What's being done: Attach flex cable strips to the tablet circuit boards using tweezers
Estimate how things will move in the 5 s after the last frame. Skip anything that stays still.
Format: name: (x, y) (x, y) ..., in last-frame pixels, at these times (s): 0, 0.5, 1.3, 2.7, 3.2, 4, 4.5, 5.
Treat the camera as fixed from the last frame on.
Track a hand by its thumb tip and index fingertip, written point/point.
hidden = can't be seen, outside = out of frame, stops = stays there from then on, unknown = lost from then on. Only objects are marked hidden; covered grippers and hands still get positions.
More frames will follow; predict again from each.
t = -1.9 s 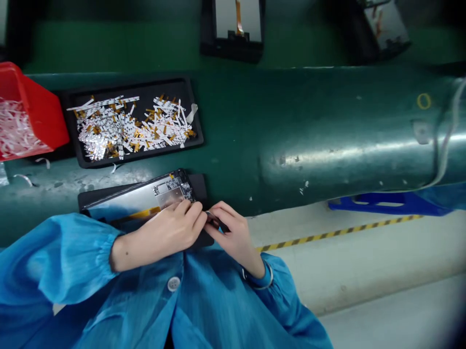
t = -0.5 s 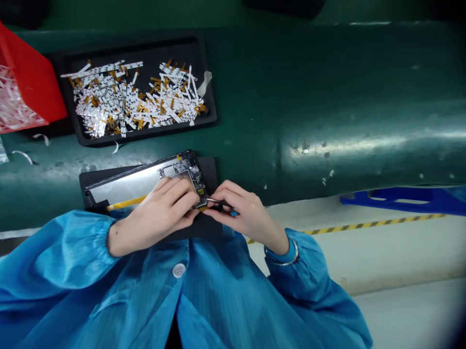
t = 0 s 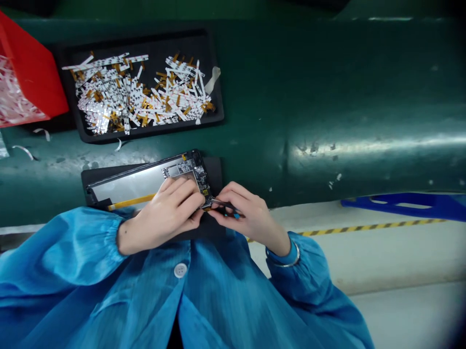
metal tweezers: (224, 206) (206, 223) (213, 221) (379, 59) hidden hidden hidden hidden
open tablet with circuit board: hidden hidden hidden hidden outside hidden (125, 204) (132, 201)
black foam pad: (153, 202) (153, 202) (153, 202) hidden hidden hidden outside outside
black foam pad: hidden hidden hidden hidden outside hidden (132, 213) (146, 209)
left hand: (202, 207)/(198, 207) (188, 214)/(189, 209) (183, 211)/(190, 205) unknown
right hand: (210, 211)/(214, 208) (210, 219)/(203, 215) (210, 213)/(208, 216) (386, 40)/(390, 47) outside unknown

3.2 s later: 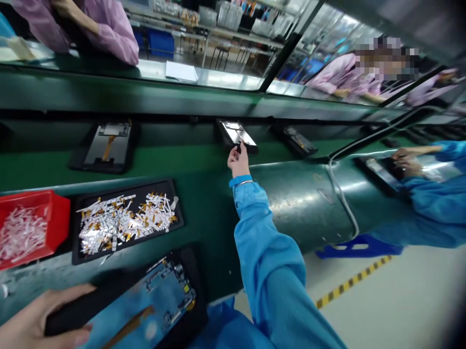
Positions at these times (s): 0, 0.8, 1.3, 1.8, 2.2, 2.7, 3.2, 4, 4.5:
open tablet with circuit board: (237, 134) (208, 159) (105, 328) (112, 322) (111, 323) (111, 323) (111, 323) (111, 323) (115, 316)
black foam pad: (237, 139) (215, 167) (113, 339) (126, 330) stops
white flex cable strip with orange tab: hidden hidden hidden hidden hidden (132, 224) (137, 238) (147, 262) (142, 268)
right hand: (240, 141)/(235, 143) (206, 206)/(215, 202) (154, 221)/(151, 224) (160, 220)/(162, 220) (157, 221)/(160, 221) (153, 223)/(155, 225) (134, 242)/(142, 228) (157, 264)/(148, 268) (158, 269)/(147, 268)

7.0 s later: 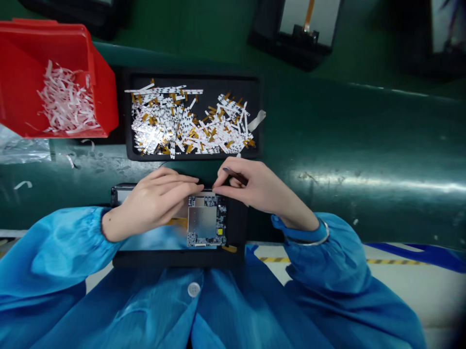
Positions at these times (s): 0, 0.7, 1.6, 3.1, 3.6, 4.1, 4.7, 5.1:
metal tweezers: (231, 174) (255, 175) (252, 172) (243, 266) (236, 271) (232, 280) (225, 272) (221, 268)
left hand: (186, 193)/(201, 190) (202, 205)/(217, 194) (196, 216)/(210, 204) (218, 240)/(212, 237) (209, 233)/(207, 234) stops
right hand: (215, 188)/(220, 192) (246, 165)/(249, 175) (233, 176)/(250, 169) (228, 256)/(227, 256) (224, 254)/(222, 255) (222, 255)/(219, 255) (222, 253)/(218, 253) (224, 250)/(216, 252)

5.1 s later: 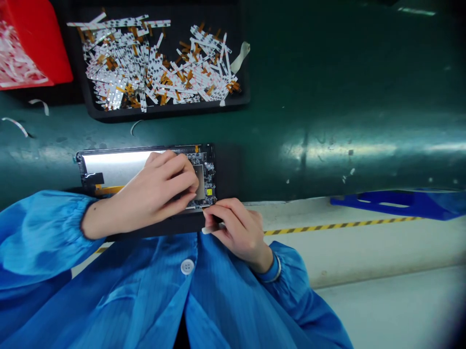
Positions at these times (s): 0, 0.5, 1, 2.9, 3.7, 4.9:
metal tweezers: (211, 229) (216, 237) (215, 231) hidden hidden (215, 85)
open tablet with circuit board: (148, 181) (147, 181) (147, 178) outside hidden hidden
black foam pad: (163, 192) (163, 192) (163, 192) outside hidden hidden
black foam pad: hidden hidden hidden outside hidden (166, 195)
left hand: (195, 194)/(192, 194) (190, 196)/(192, 196) (190, 200)/(200, 202) outside unknown
right hand: (213, 211)/(205, 214) (212, 211)/(205, 213) (215, 208)/(206, 212) outside (187, 62)/(187, 64) (184, 107)/(180, 117)

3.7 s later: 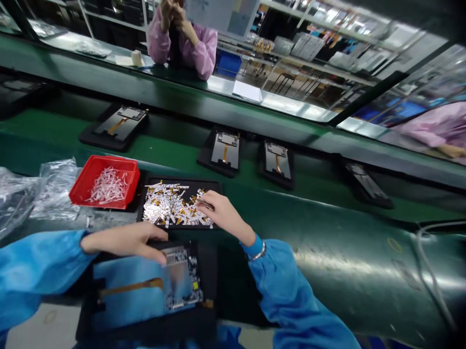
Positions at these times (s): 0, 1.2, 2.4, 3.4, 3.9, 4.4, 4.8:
metal tweezers: hidden (207, 231) hidden (211, 232) (213, 233) (249, 269) (223, 328)
open tablet with circuit board: hidden (151, 285) (158, 279) (166, 276) (165, 275) (167, 277) (162, 272)
white flex cable strip with orange tab: hidden (186, 238) (195, 247) (190, 250) stops
right hand: (197, 207)/(197, 207) (191, 239)/(188, 240) (201, 238)/(200, 250) (200, 234)/(209, 231) (200, 239)/(209, 235) (238, 265)/(236, 285) (209, 317)/(207, 315)

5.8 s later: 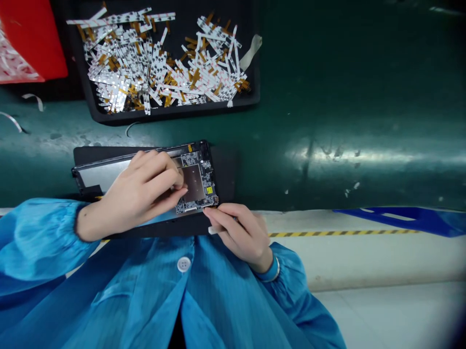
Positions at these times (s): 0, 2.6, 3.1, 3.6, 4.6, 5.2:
metal tweezers: (215, 229) (235, 210) (234, 209) (238, 212) (299, 182) (252, 231)
open tablet with circuit board: (147, 184) (149, 200) (158, 197) (155, 200) (178, 180) (174, 178)
left hand: (185, 189)/(177, 192) (119, 173)/(96, 169) (128, 180)/(101, 190) (121, 181)/(103, 186) (208, 186)/(202, 182) (237, 204)/(228, 205)
right hand: (212, 215)/(202, 213) (213, 214)/(220, 209) (226, 219)/(217, 222) (229, 222)/(219, 225) (280, 179)/(266, 183) (246, 223)/(235, 221)

